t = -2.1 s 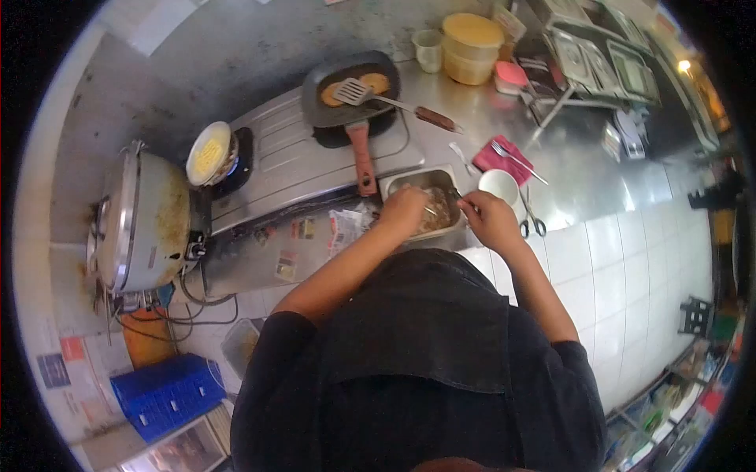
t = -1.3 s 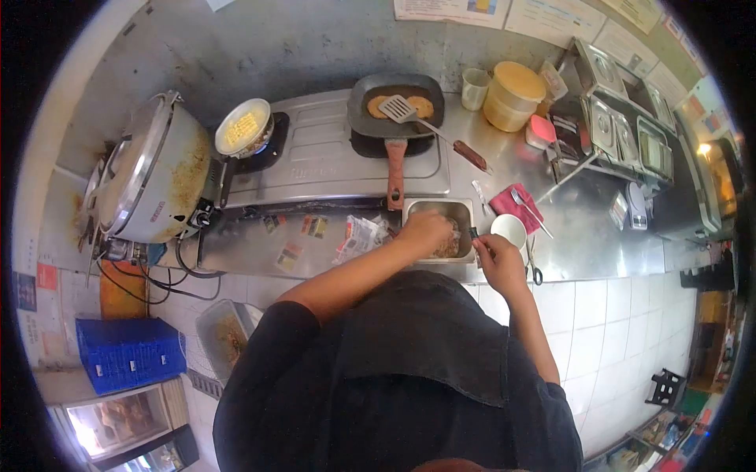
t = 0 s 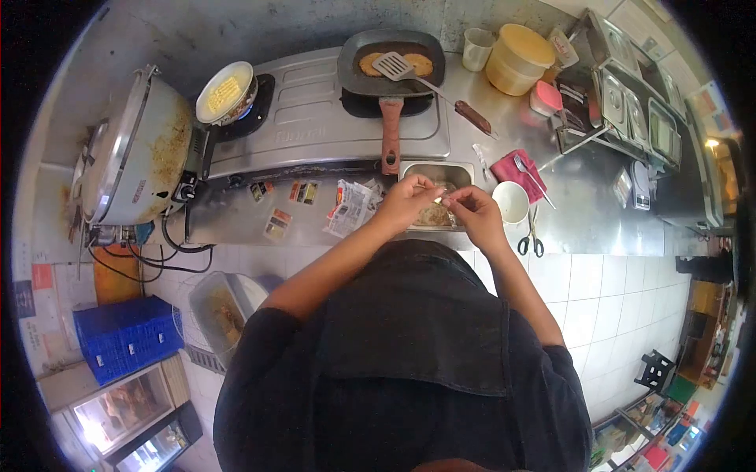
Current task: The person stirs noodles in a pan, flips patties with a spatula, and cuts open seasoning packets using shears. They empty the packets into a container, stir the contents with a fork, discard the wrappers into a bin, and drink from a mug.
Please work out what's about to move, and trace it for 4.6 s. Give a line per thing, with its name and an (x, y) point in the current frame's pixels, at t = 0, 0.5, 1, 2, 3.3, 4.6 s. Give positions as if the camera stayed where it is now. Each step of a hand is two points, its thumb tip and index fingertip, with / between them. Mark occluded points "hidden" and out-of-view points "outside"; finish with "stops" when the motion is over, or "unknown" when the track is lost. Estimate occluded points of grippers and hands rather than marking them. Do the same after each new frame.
metal fork: (533, 179) (533, 179) (533, 179) (533, 179) (366, 51) (246, 81)
small silver foil seasoning packet: (442, 195) (442, 188) (423, 176) (372, 217) hidden hidden
white and red noodle wrapper: (352, 206) (363, 205) (365, 203) (360, 231) (314, 213) (314, 213)
block of yellow instant noodles: (224, 93) (224, 93) (224, 93) (224, 93) (224, 93) (242, 88)
left hand: (439, 189)/(435, 186) (359, 197)/(355, 185) (364, 218)/(355, 202) (373, 246)/(356, 236) (279, 274)/(273, 265) (220, 258)/(219, 253)
right hand: (447, 203)/(450, 200) (448, 185)/(449, 176) (431, 177)/(431, 172) (381, 221)/(368, 202) (420, 46)/(420, 40) (246, 64)/(254, 61)

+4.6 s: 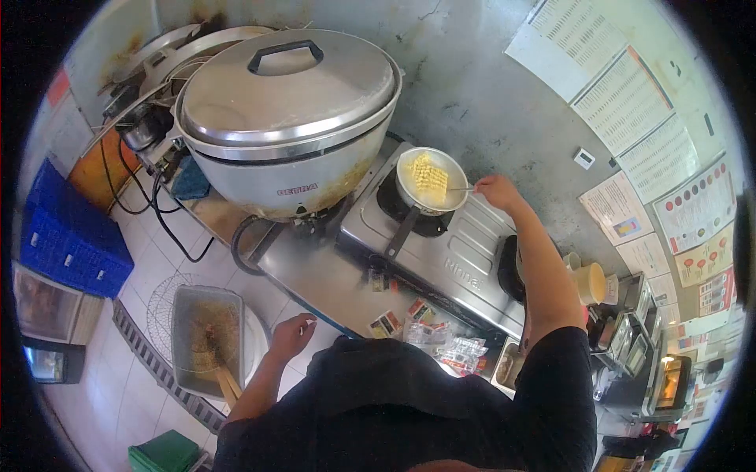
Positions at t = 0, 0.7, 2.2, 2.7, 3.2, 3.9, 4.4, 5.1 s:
metal fork: (456, 190) (439, 175) (473, 176) (467, 266) (465, 279) stops
slotted spatula with wooden handle: (550, 297) (550, 297) (550, 297) (550, 297) (550, 297) (550, 297) (550, 294) (586, 316)
orange, black and clear sauce sachet strip: (384, 326) (384, 326) (384, 326) (384, 326) (389, 324) (456, 357) (499, 349) (522, 334)
left hand: (314, 323)/(313, 316) (311, 322)/(312, 312) (306, 321)/(306, 311) (344, 306)/(345, 296) (393, 320)/(397, 304) (456, 348)/(450, 346) (520, 330)/(514, 338) (535, 325)/(529, 330)
right hand: (477, 185)/(477, 184) (459, 175)/(458, 176) (493, 181)/(495, 180) (462, 287)/(471, 288) (452, 349)/(456, 342) (490, 363)/(490, 351) (560, 325)/(565, 318) (596, 347)/(598, 341)

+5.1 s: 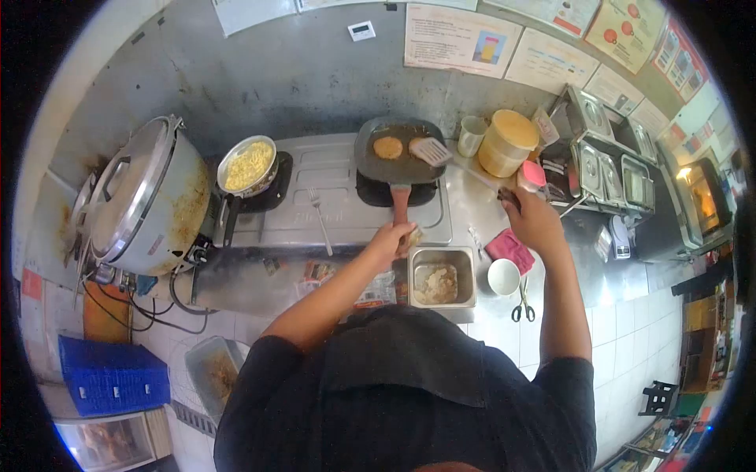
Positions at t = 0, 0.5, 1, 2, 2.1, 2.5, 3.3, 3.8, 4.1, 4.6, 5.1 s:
slotted spatula with wooden handle: (468, 171) (453, 184) (428, 168) (425, 155) (425, 154) (433, 145) (416, 148) (413, 167) (421, 173) (433, 181) (449, 168)
orange, black and clear sauce sachet strip: (412, 238) (414, 253) (403, 259) (407, 264) (407, 263) (406, 264) (407, 270) (408, 274) stops
round browned patty: (387, 147) (387, 147) (387, 147) (371, 134) (370, 134) (377, 150) (369, 150) (369, 179) (382, 179) (384, 175) (382, 173)
left hand: (412, 220)/(411, 230) (414, 233)/(411, 242) (412, 236)/(414, 241) (409, 240)/(408, 252) (408, 238)/(410, 248) (407, 238)/(408, 250) (403, 247)/(408, 254) stops
right hand: (508, 201)/(514, 192) (484, 194)/(494, 193) (463, 187)/(471, 187) (456, 171)/(462, 165) (456, 171)/(462, 164) (462, 159)/(467, 153) (443, 162)/(447, 155) (452, 175)/(455, 171) (458, 181)/(459, 178) (471, 179)/(471, 179) (481, 163)/(490, 167)

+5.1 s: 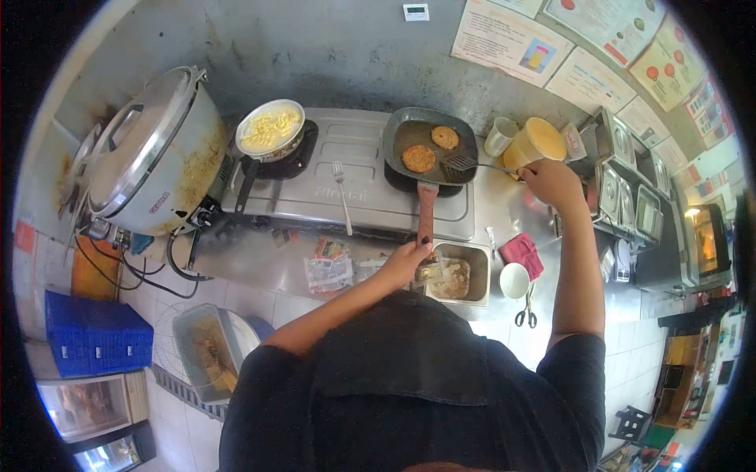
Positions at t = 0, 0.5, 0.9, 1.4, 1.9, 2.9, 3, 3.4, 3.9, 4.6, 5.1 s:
slotted spatula with wooden handle: (487, 166) (476, 142) (448, 135) (472, 164) (455, 164) (484, 166) (485, 171) (470, 170) (464, 146) (481, 172) (481, 159)
round browned patty: (418, 158) (418, 158) (418, 158) (418, 158) (411, 143) (415, 141) (415, 141) (415, 141) (408, 137) (443, 165) (445, 151)
round browned patty: (444, 137) (431, 123) (410, 131) (446, 150) (451, 157) (454, 169) (450, 163) (437, 157) (435, 130) (423, 132) (423, 132)
right hand: (524, 168)/(528, 173) (501, 160)/(508, 155) (479, 149)/(481, 145) (506, 178)/(504, 175) (488, 176)/(488, 173) (517, 169)/(516, 167) (524, 174)/(523, 173) (507, 178)/(505, 177) (494, 153)/(492, 152) (515, 173)/(514, 174) (517, 160)/(512, 163)

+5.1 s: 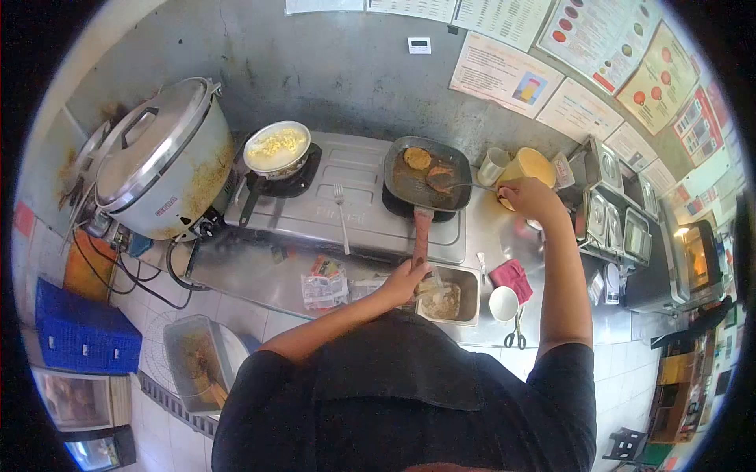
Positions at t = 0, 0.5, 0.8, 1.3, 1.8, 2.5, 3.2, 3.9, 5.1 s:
slotted spatula with wooden handle: (472, 185) (470, 175) (443, 177) (438, 187) (454, 181) (446, 184) (445, 191) (453, 201) (453, 201)
orange, black and clear sauce sachet strip: (429, 284) (429, 285) (430, 285) (425, 287) (405, 290) (407, 293) (407, 293) (379, 263) (517, 319)
left hand: (427, 261)/(427, 267) (426, 261)/(426, 268) (427, 261)/(428, 267) (424, 259)/(426, 266) (407, 262)/(405, 274) (412, 266)/(410, 274) (413, 266)/(410, 275) (379, 260)/(374, 248) (499, 309)/(503, 314)
right hand: (506, 186)/(501, 189) (499, 179)/(500, 182) (468, 184)/(470, 187) (465, 203)/(469, 204) (482, 198)/(482, 190) (473, 203)/(473, 192) (473, 211)/(471, 203) (493, 228)/(502, 210) (536, 330)/(544, 308)

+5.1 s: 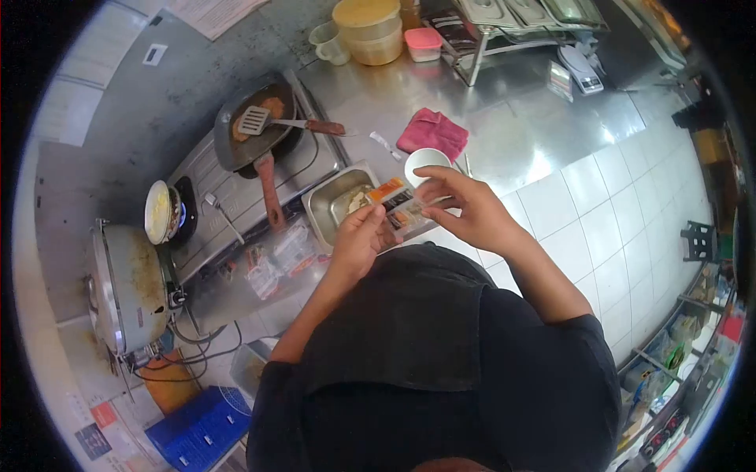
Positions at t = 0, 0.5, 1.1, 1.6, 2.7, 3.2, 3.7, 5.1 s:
black-handled kitchen shears: (468, 169) (472, 188) (484, 178) (423, 123) (417, 146) (400, 140) (412, 136) (423, 142)
orange, black and clear sauce sachet strip: (399, 205) (375, 172) (331, 169) (346, 179) (302, 158) (311, 158) (314, 159) (333, 158)
left hand: (375, 205)/(391, 203) (360, 186)/(368, 185) (330, 183)/(339, 177) (337, 189)/(340, 187) (297, 180)/(303, 178) (305, 179)/(308, 173) (304, 176)/(310, 175) (321, 174)/(329, 172)
right hand: (429, 209)/(420, 174) (475, 201)/(490, 199) (494, 187)/(500, 181) (360, 157)/(378, 111) (398, 198)/(431, 152) (396, 196)/(427, 141) (410, 183)/(451, 131) (414, 193)/(459, 133)

